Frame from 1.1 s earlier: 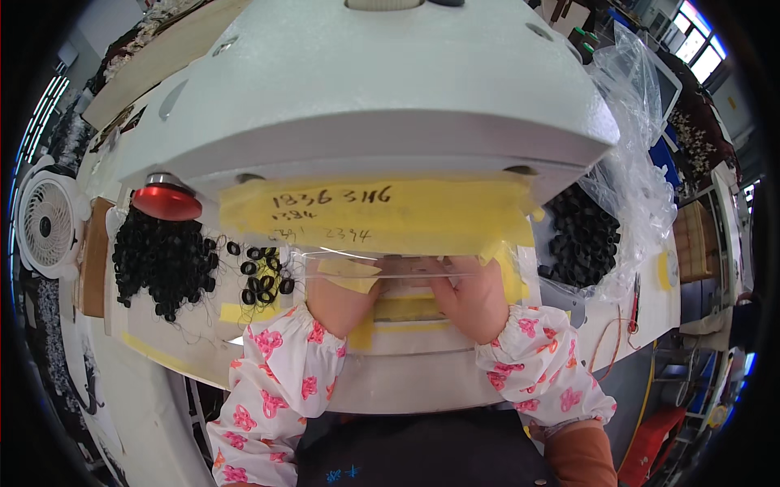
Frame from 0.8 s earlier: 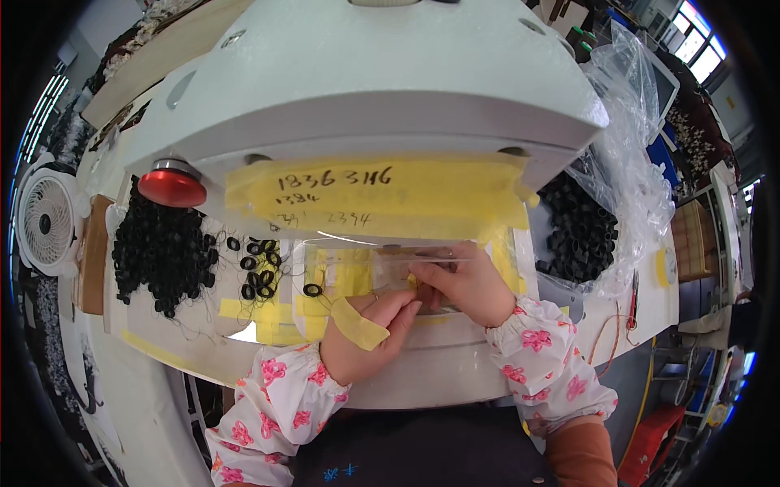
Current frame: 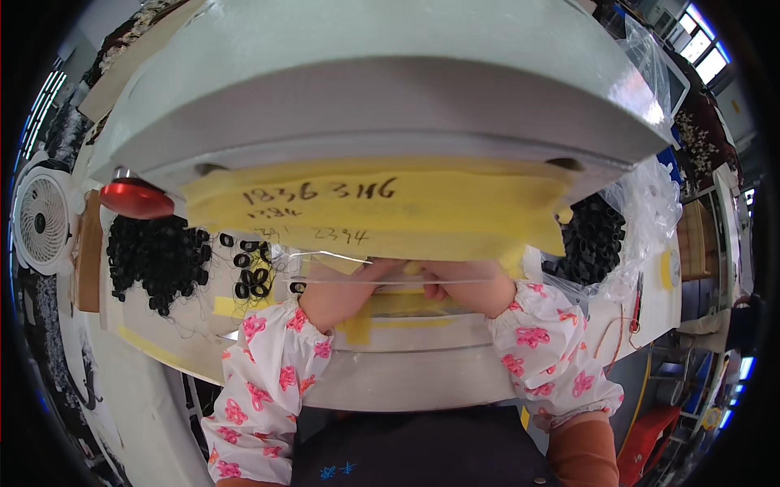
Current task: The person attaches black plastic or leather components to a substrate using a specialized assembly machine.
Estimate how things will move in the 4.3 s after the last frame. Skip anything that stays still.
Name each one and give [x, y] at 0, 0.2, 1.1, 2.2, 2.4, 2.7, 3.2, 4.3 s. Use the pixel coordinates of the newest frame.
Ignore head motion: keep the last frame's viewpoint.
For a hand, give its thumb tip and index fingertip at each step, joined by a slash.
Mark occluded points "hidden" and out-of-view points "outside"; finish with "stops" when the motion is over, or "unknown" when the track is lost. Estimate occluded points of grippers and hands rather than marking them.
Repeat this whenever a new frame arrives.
small black loop: [299, 287] [299, 287] [299, 287] [299, 287] [299, 287] [299, 287] [299, 287] [287, 313]
left hand: [397, 262]/[395, 246] [382, 257]/[386, 244] [372, 252]/[377, 237] [372, 252]/[380, 238] [376, 250]/[384, 237] [380, 264]/[392, 241] [388, 285]/[400, 257] [339, 333]/[347, 317]
right hand: [417, 259]/[413, 248] [430, 272]/[426, 253] [421, 300]/[423, 283] [397, 309]/[413, 279] [399, 308]/[411, 270] [404, 302]/[415, 261] [411, 303]/[417, 269] [405, 311]/[386, 292]

